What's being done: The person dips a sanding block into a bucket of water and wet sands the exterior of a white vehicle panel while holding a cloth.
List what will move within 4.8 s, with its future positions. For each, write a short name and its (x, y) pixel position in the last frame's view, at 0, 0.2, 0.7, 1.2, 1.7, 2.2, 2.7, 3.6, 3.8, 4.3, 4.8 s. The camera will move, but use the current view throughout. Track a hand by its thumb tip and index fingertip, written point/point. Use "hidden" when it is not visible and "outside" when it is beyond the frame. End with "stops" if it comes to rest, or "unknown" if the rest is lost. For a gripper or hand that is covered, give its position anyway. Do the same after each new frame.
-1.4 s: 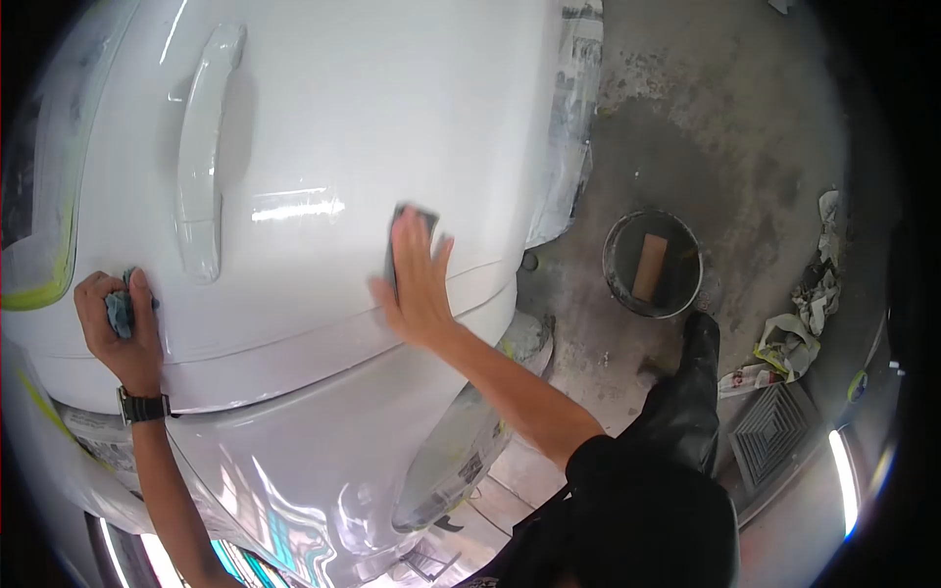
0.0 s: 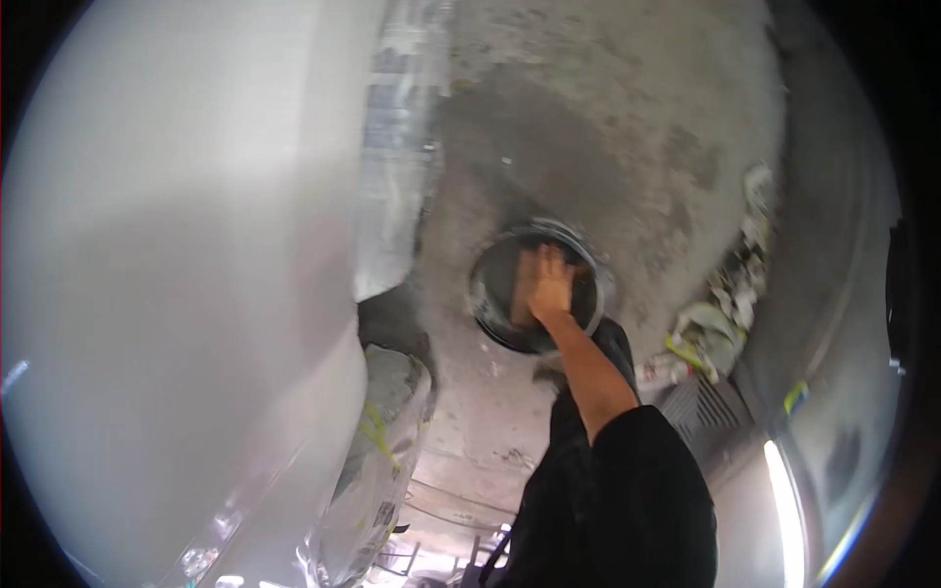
right hand: (531, 277)/(542, 247) (535, 276)/(541, 255) (432, 299)/(427, 266) unknown

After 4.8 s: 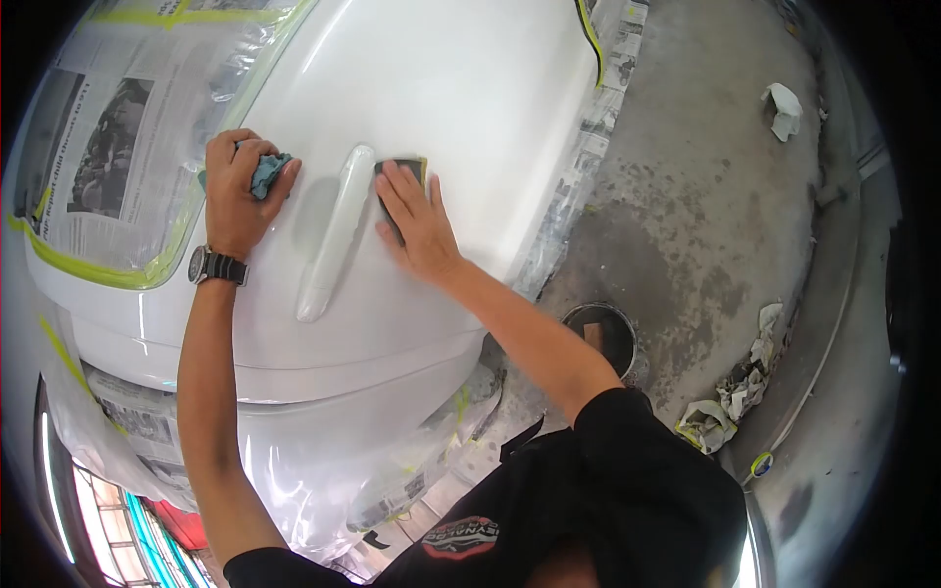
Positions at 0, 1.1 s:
dark sanding block with yellow edge: (401, 187) (431, 138)
right hand: (384, 221)/(379, 178) (393, 166)/(418, 120)

